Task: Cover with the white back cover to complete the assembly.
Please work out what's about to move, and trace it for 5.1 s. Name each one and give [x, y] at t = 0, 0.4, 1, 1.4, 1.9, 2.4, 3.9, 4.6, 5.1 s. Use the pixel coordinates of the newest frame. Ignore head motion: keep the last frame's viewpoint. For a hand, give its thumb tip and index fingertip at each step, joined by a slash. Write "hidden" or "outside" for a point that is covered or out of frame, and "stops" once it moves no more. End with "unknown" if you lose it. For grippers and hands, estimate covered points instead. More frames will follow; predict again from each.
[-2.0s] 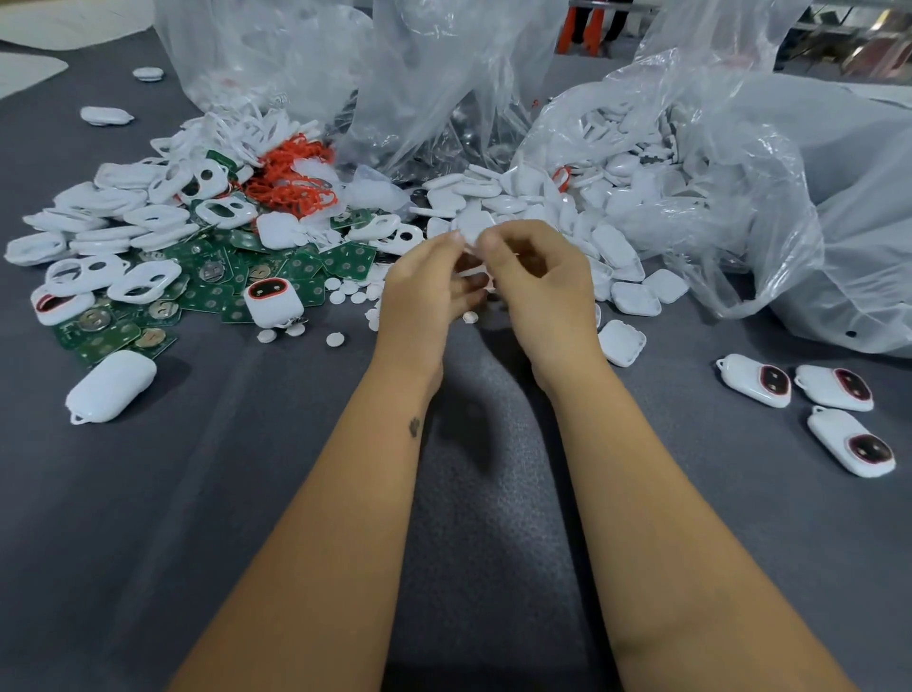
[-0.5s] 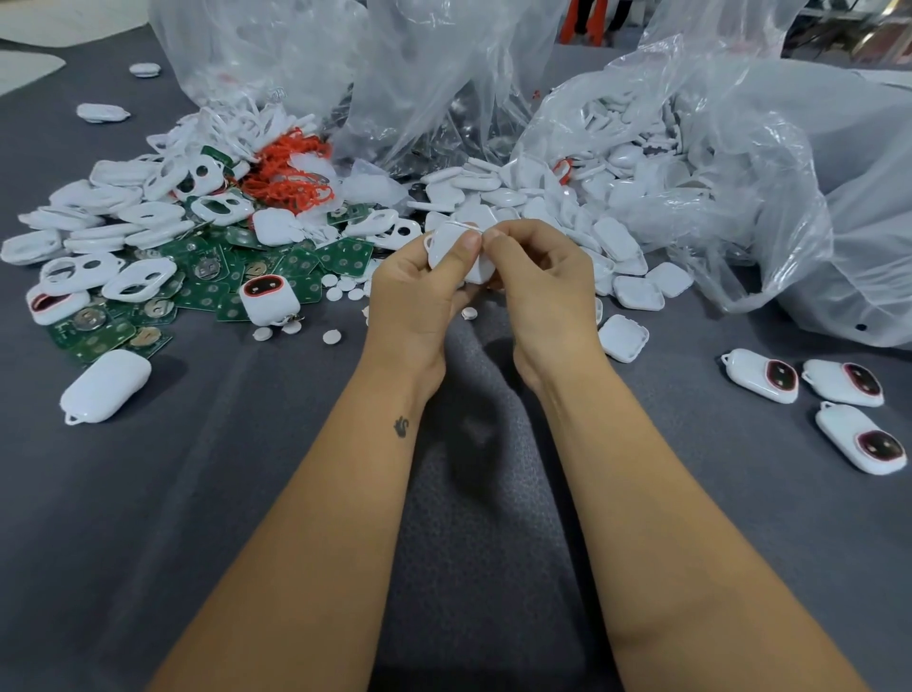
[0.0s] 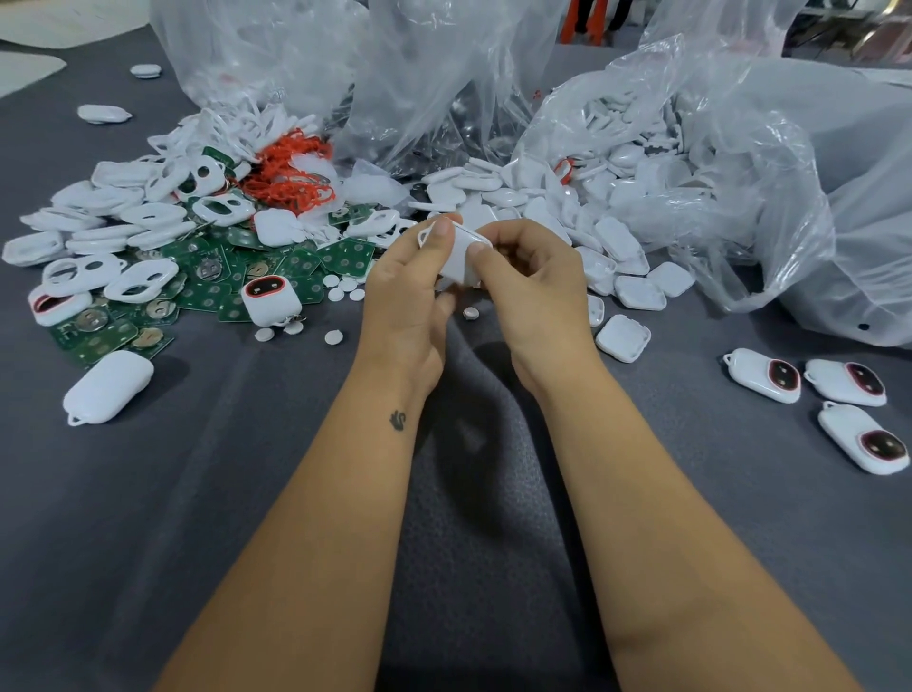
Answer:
white assembled device with black and red button: [456, 250] [448, 250] [475, 233] [475, 234] [438, 251] [443, 258] [478, 237] [495, 278] [474, 288]
left hand: [444, 226]/[463, 223] [440, 226]/[458, 221] [477, 256]/[486, 219] [478, 253]/[491, 223] [423, 246]/[452, 231] [447, 239]/[465, 235] [468, 244]/[472, 229] [486, 250]/[503, 255] [476, 247]/[502, 251]
right hand: [476, 256]/[469, 247] [470, 253]/[463, 240] [490, 248]/[501, 226] [491, 244]/[497, 234] [520, 259]/[519, 246] [503, 268]/[479, 226] [505, 247]/[488, 229] [508, 250]/[507, 250] [483, 265]/[483, 274]

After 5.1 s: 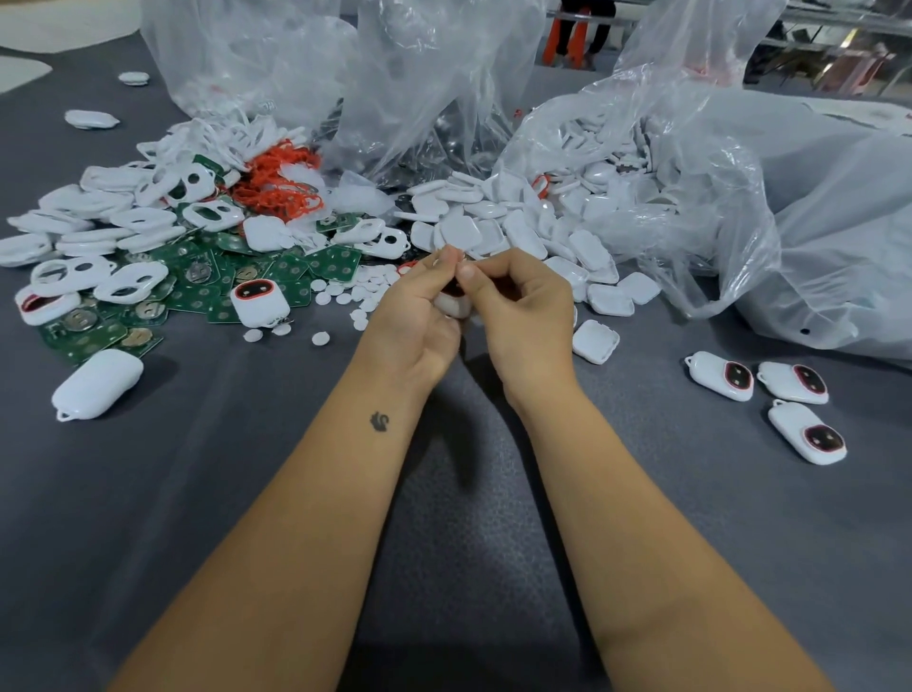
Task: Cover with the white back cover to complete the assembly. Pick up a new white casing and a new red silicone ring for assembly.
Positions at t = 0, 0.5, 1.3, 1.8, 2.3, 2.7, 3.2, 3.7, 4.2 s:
white assembled device with black and red button: [455, 293] [471, 288] [471, 283] [481, 280] [475, 266] [483, 265] [466, 278] [471, 281] [415, 251]
left hand: [457, 255]/[480, 258] [454, 265]/[483, 253] [464, 283]/[473, 254] [476, 288]/[484, 252] [452, 253]/[467, 250] [464, 273]/[470, 258] [451, 275]/[479, 259] [467, 271]/[496, 285] [420, 246]/[445, 233]
right hand: [464, 272]/[463, 280] [484, 282]/[477, 261] [487, 281]/[475, 256] [491, 277]/[485, 257] [487, 270]/[494, 245] [501, 267]/[512, 252] [455, 301]/[471, 271] [467, 294]/[482, 312] [431, 290]/[432, 286]

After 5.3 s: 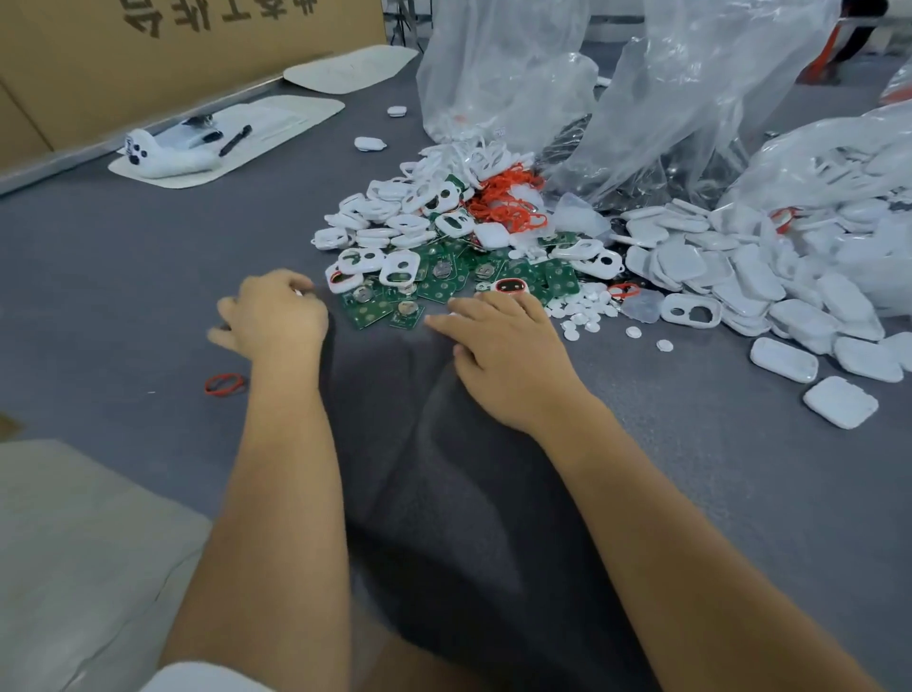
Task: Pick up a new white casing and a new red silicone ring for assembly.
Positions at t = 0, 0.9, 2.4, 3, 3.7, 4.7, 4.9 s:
white assembled device with black and red button: [302, 293] [266, 311] stops
white assembled device with black and red button: hidden [473, 324] [644, 273] [650, 258] outside outside outside
white device with black and red button: [510, 290] [510, 290] [521, 291] [609, 254] [726, 321] [389, 208] [364, 223]
white front casing with two holes: [399, 267] [399, 267] [399, 267] [399, 267] [399, 267] [399, 267] [482, 260]
left hand: [298, 304]/[316, 288] [434, 242]/[433, 227] [518, 289]/[538, 272] [596, 255]/[606, 221] [702, 315]/[719, 283] [403, 215]/[413, 190] [487, 256]/[488, 255]
right hand: [455, 340]/[428, 314] [487, 333]/[489, 311] [644, 282]/[643, 289] [646, 269]/[639, 268] outside [562, 308]/[545, 304] [592, 301]/[570, 299]

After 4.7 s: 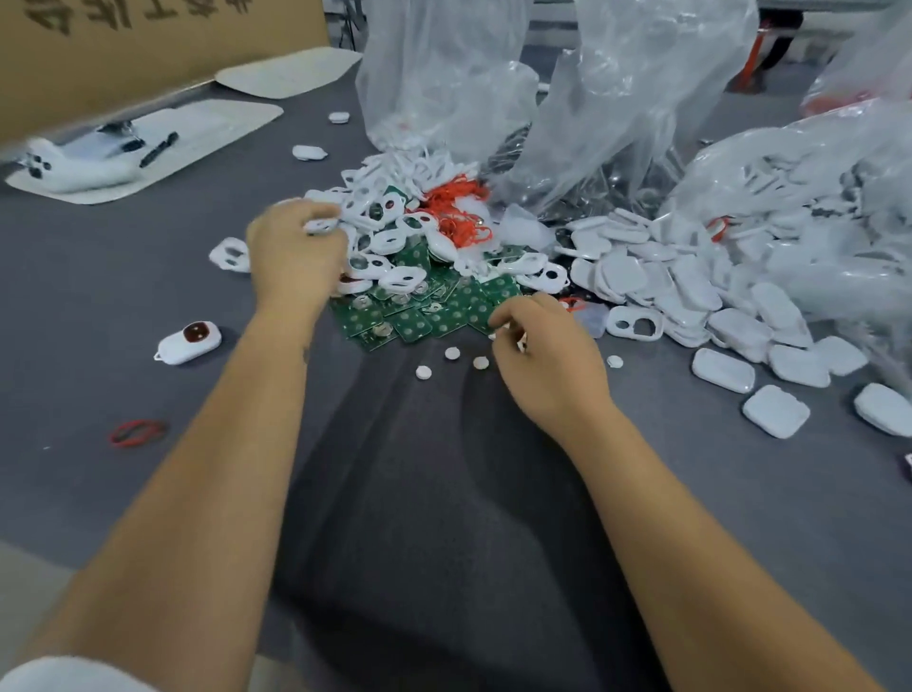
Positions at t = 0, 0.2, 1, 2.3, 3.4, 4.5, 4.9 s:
white device with black and red button: [322, 225] [295, 244] stops
white front casing with two holes: [402, 280] [424, 278] [589, 264] [520, 271] [551, 262] [556, 260] [560, 262]
red silicone ring: [570, 304] hidden hidden [578, 301] [619, 270] [636, 265] [642, 263]
left hand: [337, 234]/[347, 207] [429, 274]/[431, 272] [573, 276]/[570, 243] [503, 257]/[523, 272] [592, 261]/[585, 253] [609, 262]/[596, 236] [610, 264]/[605, 240]
right hand: [506, 328]/[490, 324] [536, 320]/[514, 320] [606, 287]/[603, 282] [592, 316]/[577, 303] [605, 286]/[601, 275] [627, 279]/[626, 265] [630, 272]/[637, 260]

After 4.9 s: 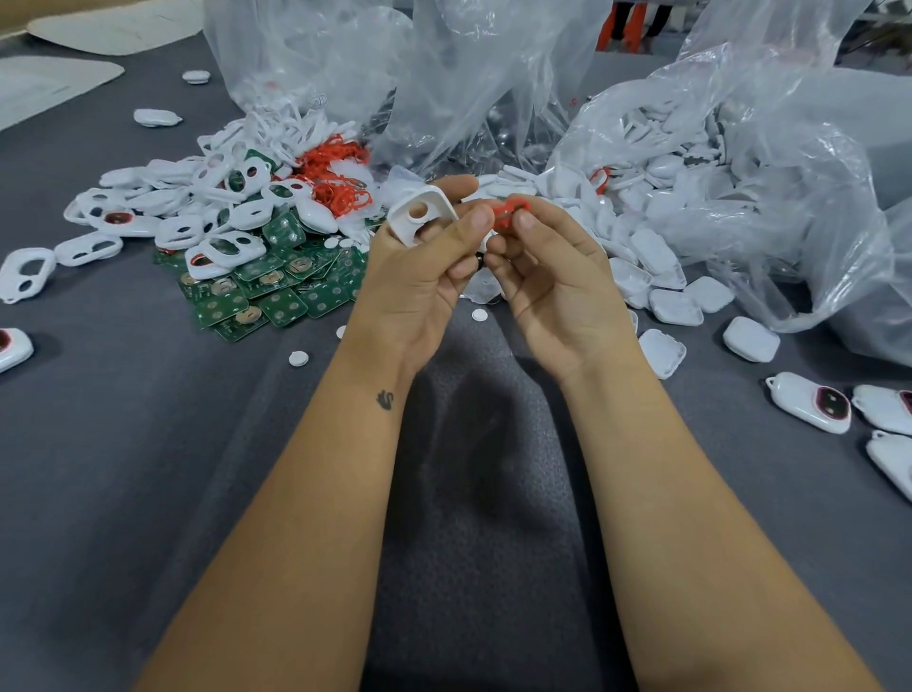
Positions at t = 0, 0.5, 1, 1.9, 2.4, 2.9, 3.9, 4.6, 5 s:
white front casing with two holes: [422, 215] [429, 218] [460, 188] [440, 228] [466, 213] [466, 206] [483, 227] [474, 221] [470, 228]
red silicone ring: [509, 211] [505, 211] [498, 203] [511, 210] [498, 227] [496, 223] [500, 238] [496, 232] [491, 237]
left hand: [481, 216]/[472, 189] [403, 203]/[460, 194] [444, 187]/[486, 171] [456, 218]/[452, 226] [477, 239]/[495, 216] [460, 218]/[492, 209] [475, 230]/[499, 230] [476, 238]/[491, 225] [484, 246]/[495, 230]
right hand: [505, 224]/[505, 208] [506, 226]/[503, 211] [505, 232]/[498, 212] [498, 233]/[518, 217] [488, 254]/[498, 207] [497, 252]/[505, 195] [499, 257]/[497, 213] [490, 241]/[541, 167] [489, 251]/[532, 181]

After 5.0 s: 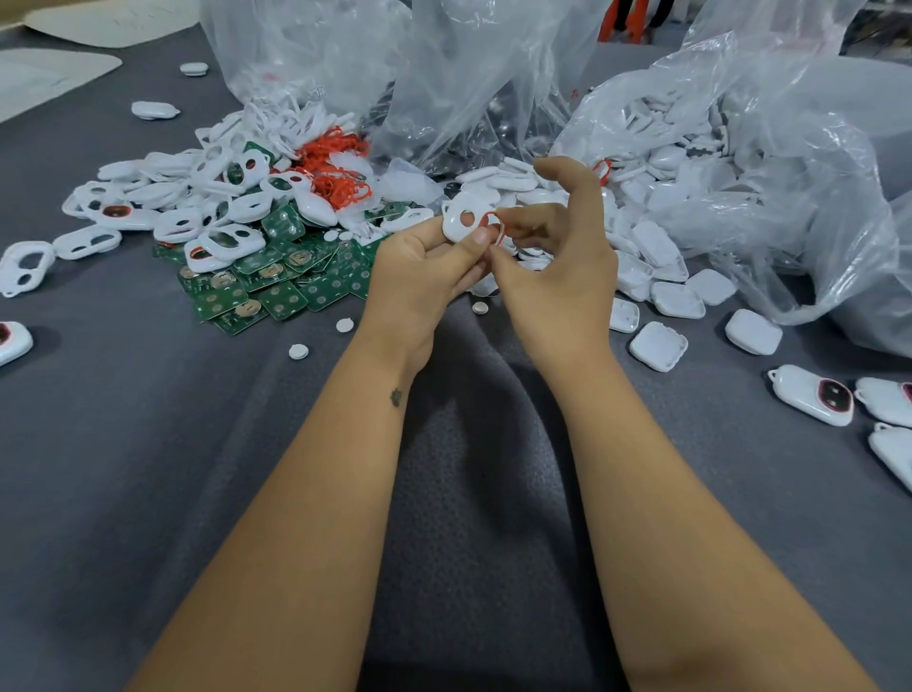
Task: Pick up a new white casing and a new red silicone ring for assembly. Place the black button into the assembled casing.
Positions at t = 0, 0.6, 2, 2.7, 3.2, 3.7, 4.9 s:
white front casing with two holes: [470, 220] [465, 240] [462, 258] [468, 242] [477, 239] [475, 228] [478, 220]
red silicone ring: [492, 228] [480, 248] [468, 262] [479, 252] [492, 249] [488, 239] [487, 235]
left hand: [484, 238]/[496, 221] [481, 255]/[476, 260] [458, 269]/[475, 257] [471, 257]/[489, 232] [470, 249]/[472, 238] [468, 244]/[475, 242] [463, 233]/[467, 236]
right hand: [490, 243]/[532, 172] [465, 269]/[471, 217] [487, 276]/[469, 263] [495, 268]/[481, 263] [497, 251]/[489, 258] [493, 252]/[486, 252] [477, 249]/[493, 221]

